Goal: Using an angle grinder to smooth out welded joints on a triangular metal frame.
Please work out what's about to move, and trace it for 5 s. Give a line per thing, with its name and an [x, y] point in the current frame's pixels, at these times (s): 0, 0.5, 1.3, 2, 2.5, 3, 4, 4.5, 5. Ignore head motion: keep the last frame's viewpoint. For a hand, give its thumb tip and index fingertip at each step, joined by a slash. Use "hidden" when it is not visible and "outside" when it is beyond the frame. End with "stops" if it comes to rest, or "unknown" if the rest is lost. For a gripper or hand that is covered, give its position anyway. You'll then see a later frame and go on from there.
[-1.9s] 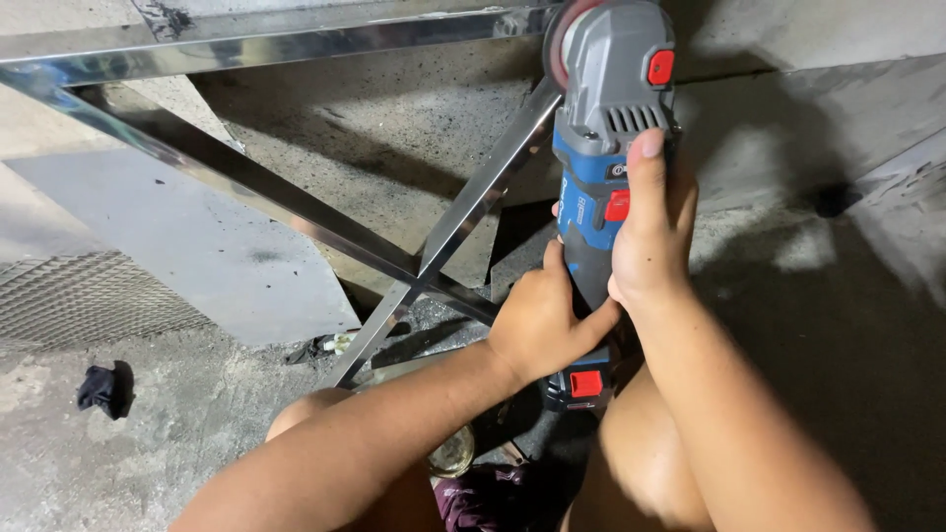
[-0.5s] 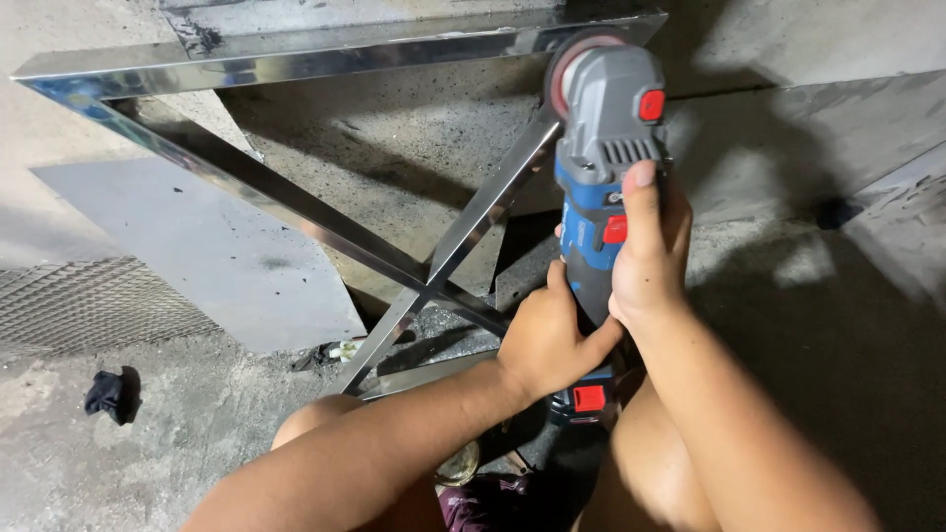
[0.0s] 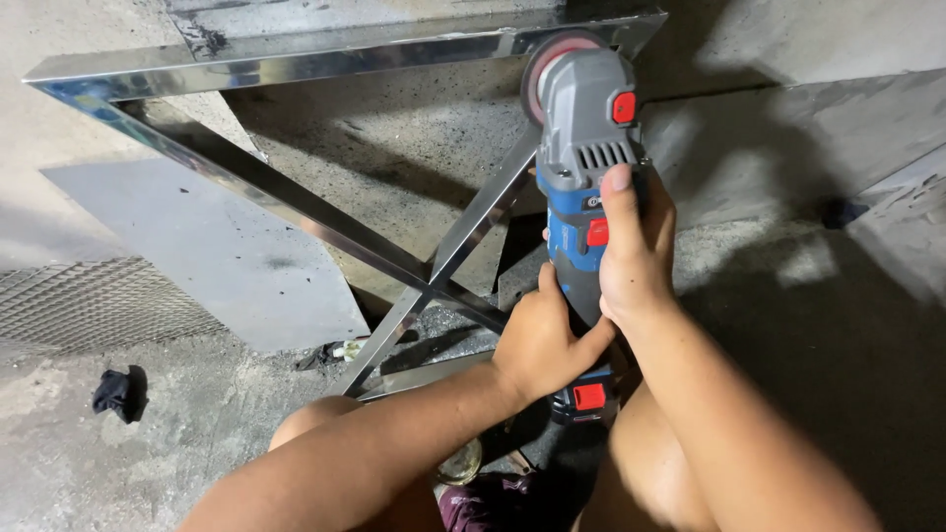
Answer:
blue and gray cordless angle grinder: [582, 226] [596, 220] [567, 228] [577, 223] [491, 237] [459, 250] [616, 222] [621, 207] [621, 197]
left hand: [618, 319]/[561, 274] [611, 311]/[555, 267] [613, 323]/[548, 278] [600, 315]/[539, 269] [545, 309]/[495, 274] [519, 313]/[470, 276] [631, 316]/[576, 273] [622, 300]/[571, 258] [611, 292]/[567, 245]
right hand: [619, 175]/[592, 157] [645, 169]/[605, 161] [581, 162]/[573, 155] [622, 170]/[594, 159] [473, 180]/[491, 155] [430, 196]/[444, 164] [672, 166]/[636, 157] [690, 158]/[654, 140] [700, 148]/[656, 129]

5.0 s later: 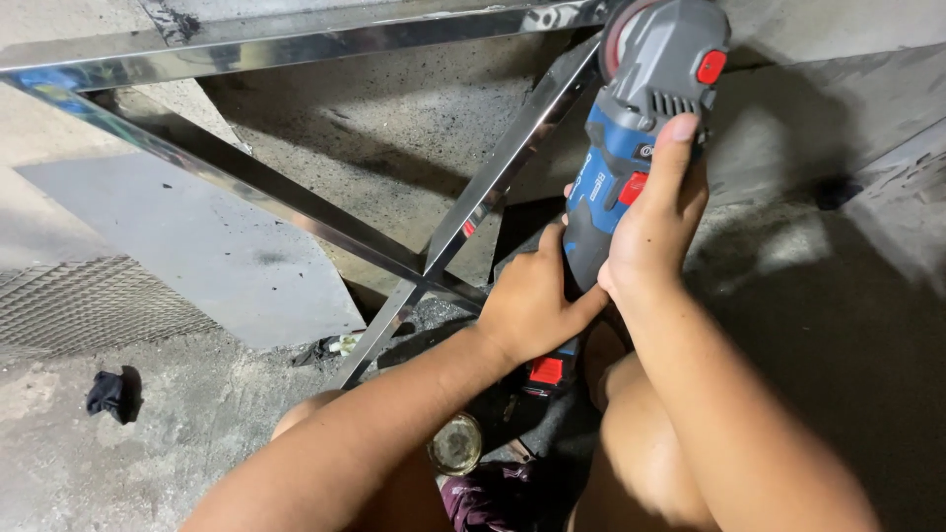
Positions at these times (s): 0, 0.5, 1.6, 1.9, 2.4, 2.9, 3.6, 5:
blue and gray cordless angle grinder: [612, 182] [588, 189] [578, 182] [584, 177] [540, 184] [602, 163] [613, 164] [633, 159]
left hand: [603, 280]/[559, 233] [599, 278]/[547, 233] [584, 275]/[534, 229] [579, 267]/[535, 225] [575, 282]/[517, 234] [597, 263]/[550, 227] [594, 282]/[573, 235] [617, 280]/[618, 223]
right hand: [691, 127]/[647, 110] [641, 139]/[614, 132] [643, 130]/[613, 112] [656, 134]/[612, 122] [581, 127]/[559, 128] [680, 94]/[643, 104] [702, 100]/[642, 92] [722, 93]/[656, 87]

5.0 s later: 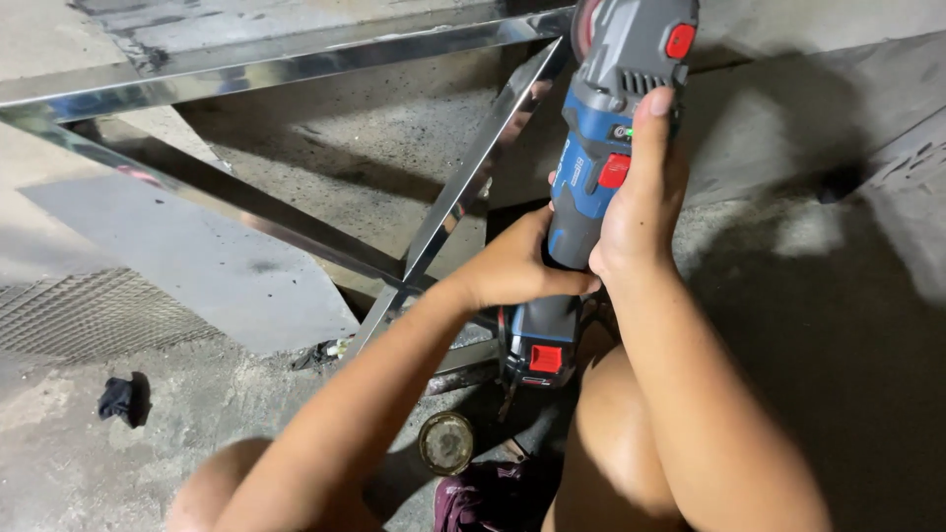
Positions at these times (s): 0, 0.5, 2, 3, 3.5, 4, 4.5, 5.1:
blue and gray cordless angle grinder: [594, 168] [593, 169] [609, 167] [579, 183] [586, 179] [587, 181] [564, 191] [576, 190]
left hand: [585, 287]/[588, 230] [607, 274]/[582, 224] [606, 273]/[586, 228] [614, 269]/[577, 237] [611, 269]/[574, 235] [611, 270]/[575, 238] [613, 261]/[572, 234] [617, 263]/[573, 236]
right hand: [665, 105]/[613, 98] [666, 105]/[605, 115] [577, 152]/[626, 109] [522, 179]/[584, 124] [536, 172]/[595, 128] [534, 177]/[594, 129] [508, 186]/[564, 124] [523, 185]/[579, 124]

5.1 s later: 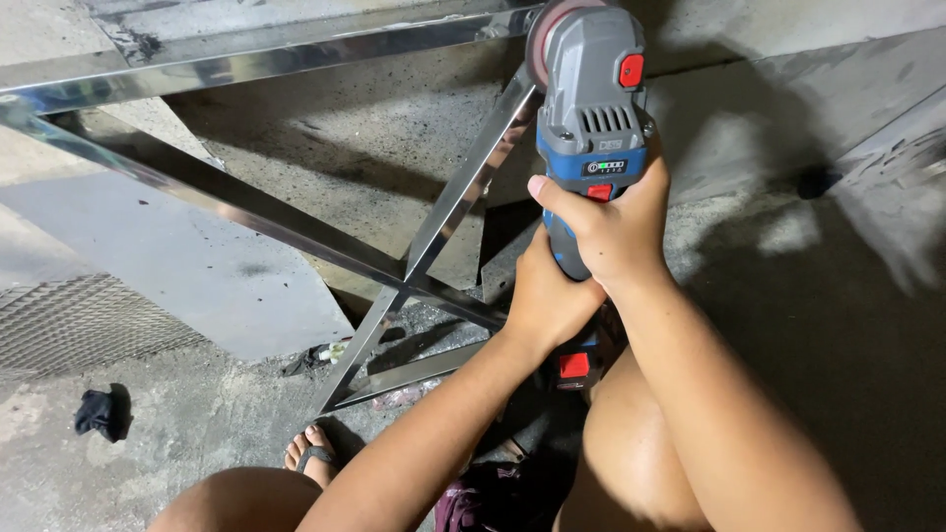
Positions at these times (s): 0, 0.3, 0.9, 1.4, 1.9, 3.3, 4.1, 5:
blue and gray cordless angle grinder: [585, 189] [592, 188] [571, 189] [559, 186] [590, 170] [590, 170] [597, 148] [593, 162]
left hand: [628, 263]/[580, 236] [630, 267]/[582, 238] [618, 259]/[571, 230] [604, 261]/[559, 225] [594, 273]/[564, 221] [618, 259]/[568, 219] [596, 255]/[564, 209] [605, 256]/[562, 217]
right hand: [533, 185]/[591, 123] [542, 185]/[601, 131] [519, 183]/[583, 123] [500, 174]/[576, 114] [553, 154]/[597, 112] [527, 157]/[592, 111] [560, 131]/[594, 98] [557, 149]/[582, 118]

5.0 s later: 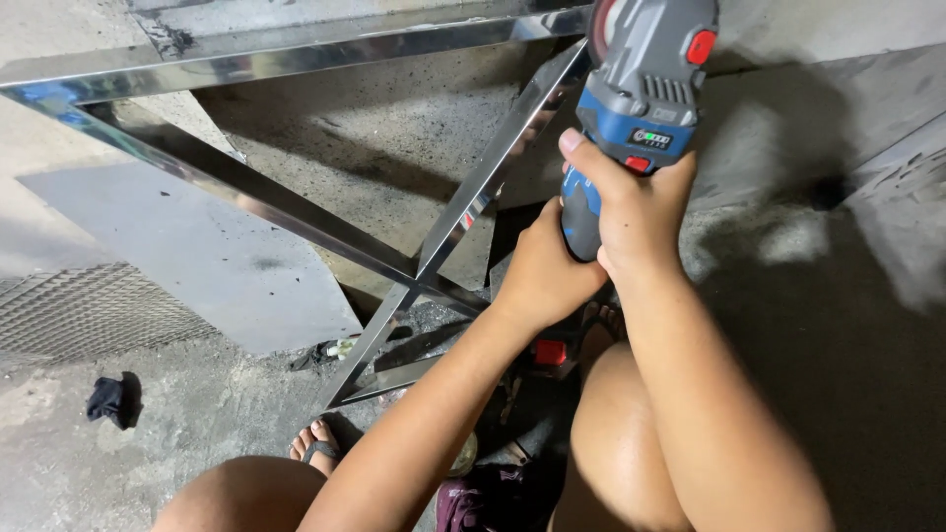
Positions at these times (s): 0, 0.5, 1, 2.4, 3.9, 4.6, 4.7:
blue and gray cordless angle grinder: [615, 161] [602, 177] [578, 182] [601, 187] [562, 185] [614, 175] [603, 180]
right hand: [580, 146]/[607, 116] [538, 165]/[611, 111] [514, 169]/[589, 108] [548, 176]/[613, 123] [499, 183]/[561, 121] [564, 150]/[606, 132] [553, 167]/[604, 127]

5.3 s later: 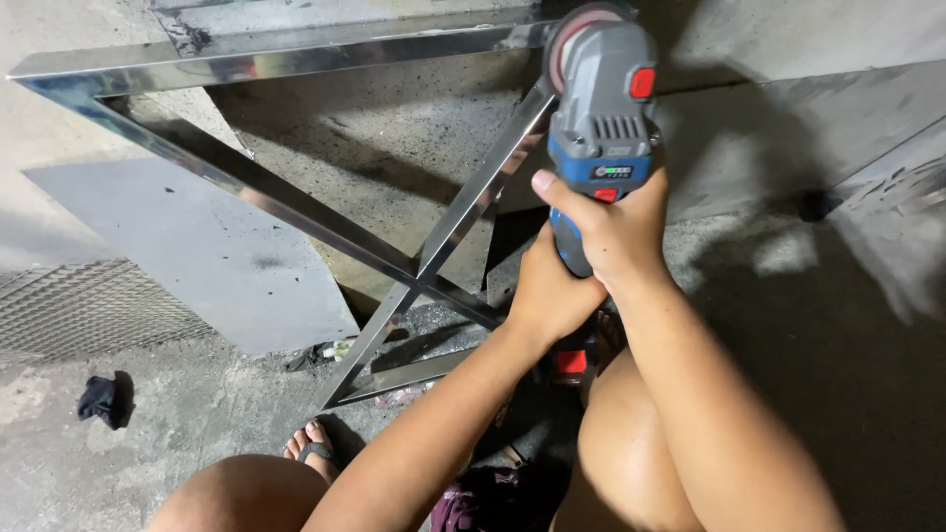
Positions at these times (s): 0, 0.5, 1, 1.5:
blue and gray cordless angle grinder: [591, 191] [624, 180] [553, 239] [214, 459]
left hand: [627, 264]/[584, 231] [618, 274]/[583, 229] [572, 333]/[547, 288] outside/[287, 481]
right hand: [539, 180]/[595, 127] [588, 151]/[646, 140] [510, 233]/[561, 172] [405, 393]/[385, 348]

